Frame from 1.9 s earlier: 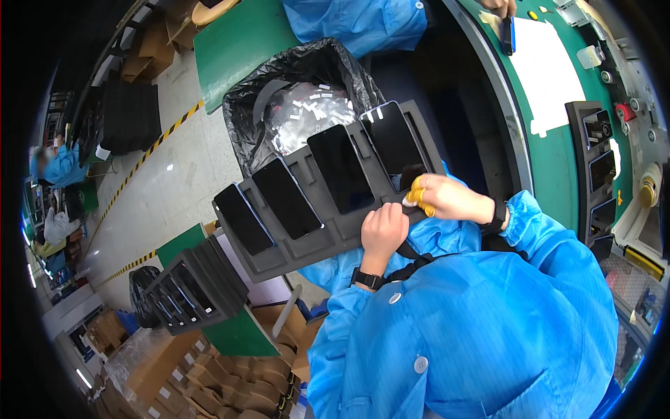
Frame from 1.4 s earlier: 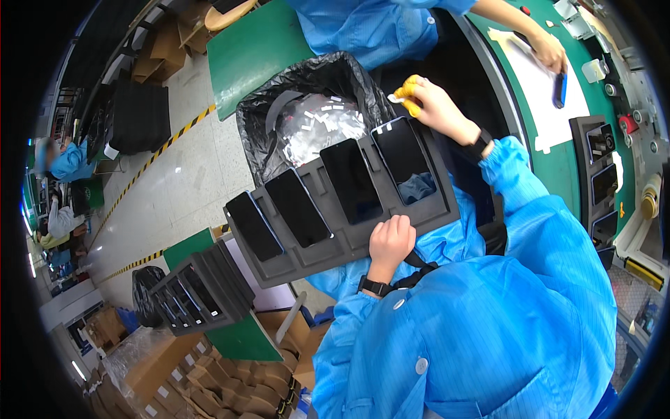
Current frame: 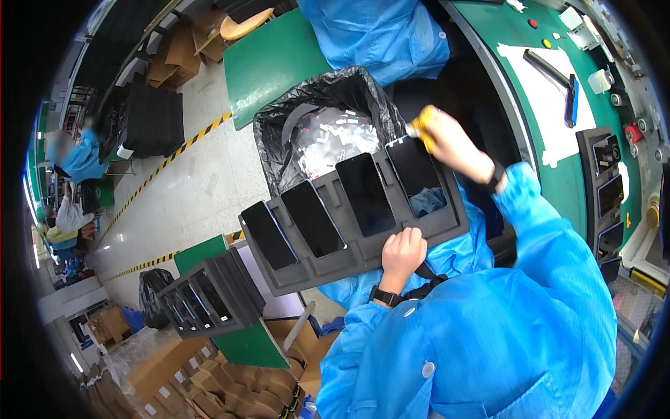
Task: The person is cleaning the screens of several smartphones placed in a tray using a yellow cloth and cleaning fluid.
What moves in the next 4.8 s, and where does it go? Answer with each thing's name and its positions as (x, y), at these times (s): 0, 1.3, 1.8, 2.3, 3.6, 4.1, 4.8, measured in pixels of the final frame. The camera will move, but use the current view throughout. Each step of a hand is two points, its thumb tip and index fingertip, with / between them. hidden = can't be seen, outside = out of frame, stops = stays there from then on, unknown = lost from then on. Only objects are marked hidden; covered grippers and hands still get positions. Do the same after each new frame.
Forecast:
small white wipe: (411, 130) (424, 138) (432, 186) (407, 149) (361, 167) (356, 173) (354, 199)
right hand: (419, 135)/(417, 129) (431, 144)/(430, 138) (440, 199)/(434, 183) (419, 158)/(411, 146) (375, 175)/(365, 167) (370, 181)/(365, 175) (371, 206)/(359, 200)

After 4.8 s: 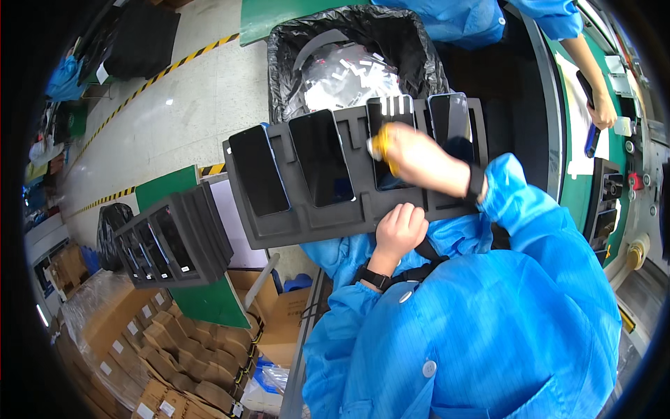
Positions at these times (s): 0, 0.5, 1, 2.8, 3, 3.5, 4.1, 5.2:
small white wipe: (373, 148) (378, 177) (363, 144) (376, 186) (392, 198) (400, 176) (402, 203) (312, 121)
left hand: (417, 215)/(418, 211) (419, 217)/(418, 215) (419, 218)/(414, 220) (384, 222)/(386, 222) (358, 217)/(361, 217) (358, 216)/(360, 216) (352, 223)/(353, 221) (342, 224)/(347, 223)
right hand: (390, 161)/(379, 151) (398, 183)/(382, 173) (375, 154)/(375, 148) (394, 194)/(380, 184) (407, 202)/(394, 195) (414, 185)/(401, 174) (419, 207)/(412, 201) (322, 156)/(322, 148)

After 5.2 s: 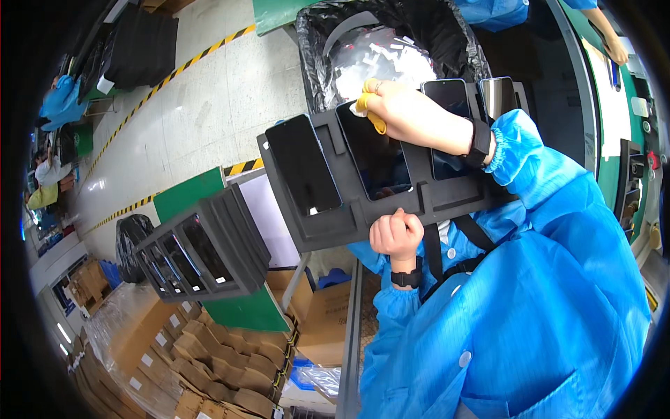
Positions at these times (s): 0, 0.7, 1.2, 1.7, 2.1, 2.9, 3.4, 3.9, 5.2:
black foam tray of phones: (403, 168) (413, 163) (412, 164) (412, 161) (411, 158) (409, 151) (413, 156) (410, 153) (382, 167)
small white wipe: (357, 108) (346, 83) (328, 110) (338, 116) (352, 144) (373, 191) (375, 114) (400, 195) (300, 161)
left hand: (395, 216)/(400, 215) (400, 214)/(405, 216) (400, 215)/(404, 216) (400, 212)/(404, 215) (399, 209)/(401, 210) (399, 206)/(399, 209) (398, 209)/(399, 207) (391, 210)/(393, 209) (373, 219)/(367, 215)
right hand: (371, 145)/(370, 136) (366, 106)/(352, 98) (351, 123)/(340, 114) (360, 134)/(346, 126) (370, 157)/(359, 149) (398, 196)/(392, 189) (394, 122)/(379, 118) (414, 196)/(398, 193) (318, 165)/(306, 162)

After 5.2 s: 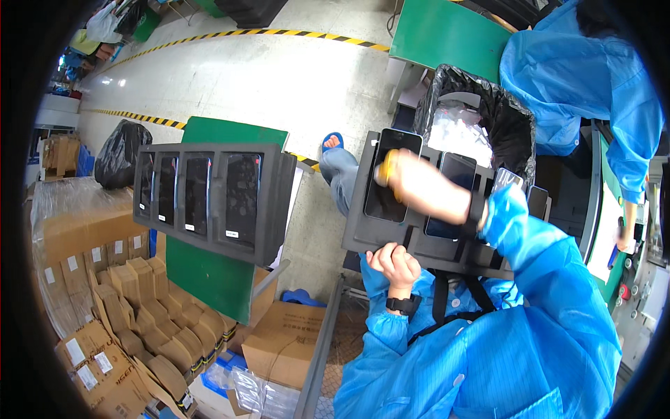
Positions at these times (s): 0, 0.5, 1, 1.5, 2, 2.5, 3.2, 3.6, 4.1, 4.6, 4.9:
black foam tray of phones: (434, 215) (431, 209) (433, 210) (428, 207) (432, 216) (455, 210) (479, 233) (576, 298) (578, 335) (589, 320) (589, 320)
small white wipe: (380, 174) (384, 219) (383, 219) (370, 203) (397, 187) (464, 86) (541, 263) (561, 348) (527, 382) (556, 380) (569, 281)
left hand: (406, 252)/(402, 247) (407, 252)/(403, 247) (408, 251)/(404, 246) (409, 251)/(405, 247) (406, 252)/(403, 247) (397, 245)/(395, 241) (321, 226)/(312, 199) (529, 225)/(544, 195) (593, 270)/(600, 262) (592, 269)/(593, 266) (565, 231)/(577, 218)
right hand: (393, 186)/(385, 178) (399, 228)/(390, 221) (402, 226)/(394, 219) (385, 216)/(373, 205) (412, 199)/(399, 193) (473, 103)/(471, 90) (542, 266)/(538, 260) (561, 351)/(561, 347) (528, 384)/(530, 381) (554, 379)/(558, 378) (575, 285)/(576, 275)

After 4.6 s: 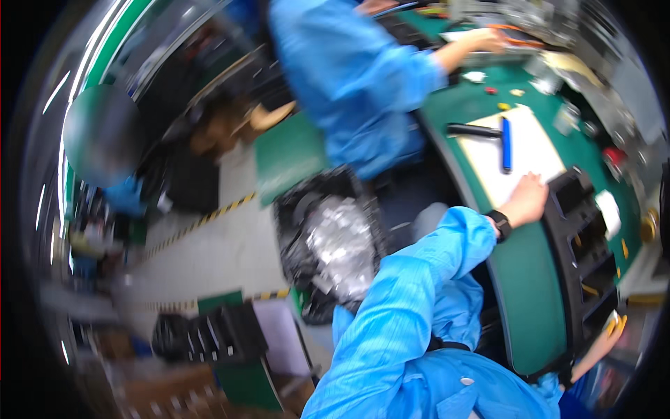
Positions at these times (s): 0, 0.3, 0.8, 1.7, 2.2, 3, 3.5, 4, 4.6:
black foam tray of labelled phones: (209, 335) (209, 335) (209, 335) (229, 329) (242, 338) (243, 319) (319, 303) (335, 292) (333, 273)
small white wipe: (613, 321) (480, 257) (297, 314) hidden hidden hidden hidden hidden hidden
black smartphone: (219, 331) (219, 331) (219, 331) (223, 292) (237, 286) (237, 281) (371, 254) (393, 252) (388, 251)
black smartphone: (206, 337) (206, 337) (206, 337) (226, 320) (238, 323) (230, 326) (326, 293) (346, 283) (331, 271)
black smartphone: (194, 340) (194, 340) (194, 340) (216, 345) (228, 353) (213, 354) (277, 313) (297, 297) (281, 285)
black smartphone: (184, 341) (184, 341) (184, 341) (208, 362) (217, 374) (197, 370) (232, 319) (253, 300) (255, 299)
left hand: (536, 202)/(536, 198) (354, 253)/(349, 237) (216, 381)/(217, 380) (240, 393)/(242, 388) (255, 405)/(259, 400) (213, 329)/(216, 325) (226, 314)/(227, 310) (239, 314)/(241, 310) (336, 272)/(308, 268)
right hand: (609, 323)/(616, 316) (487, 256)/(484, 244) (296, 315)/(287, 316) (252, 275)/(254, 278) (310, 197)/(307, 202) (259, 259)/(269, 265) (426, 268)/(423, 270) (436, 233)/(431, 237) (401, 240)/(395, 214)

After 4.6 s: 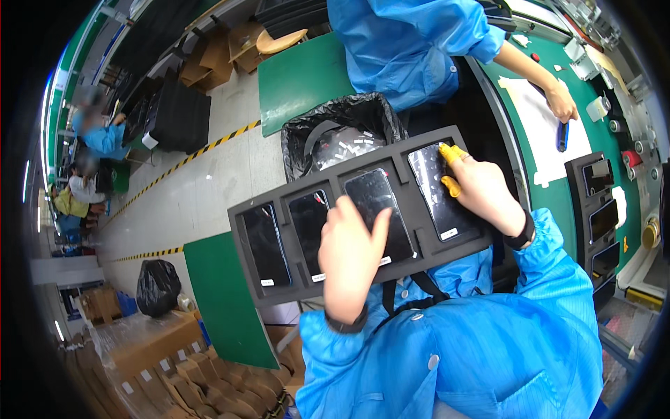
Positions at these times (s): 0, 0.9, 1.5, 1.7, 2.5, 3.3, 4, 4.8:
small white wipe: hidden (471, 154) (427, 148) (405, 152) hidden hidden hidden (495, 213)
black smartphone: (440, 193) (441, 185) (429, 183) (429, 183) (429, 183) (431, 176) (433, 175) (439, 176)
black smartphone: (310, 230) (318, 235) (316, 210) (316, 210) (315, 215) (304, 202) stops
black smartphone: (266, 245) (266, 245) (268, 246) (266, 246) (258, 231) stops
clear protective films with red tabs: hidden hidden hidden hidden (258, 246) (374, 234) (372, 214) (316, 105)
left hand: (383, 213)/(344, 208) (342, 225)/(297, 212) (285, 239)/(251, 234) (283, 242)/(243, 232) (241, 228)/(238, 225) (370, 197)/(374, 186) (363, 198)/(371, 190) (292, 84)/(299, 73)
right hand: (448, 182)/(445, 153) (451, 160)/(443, 130) (409, 152)/(395, 120) (385, 159)/(370, 133) (318, 191)/(312, 181) (432, 151)/(431, 133) (444, 144)/(447, 139) (513, 181)/(477, 184)

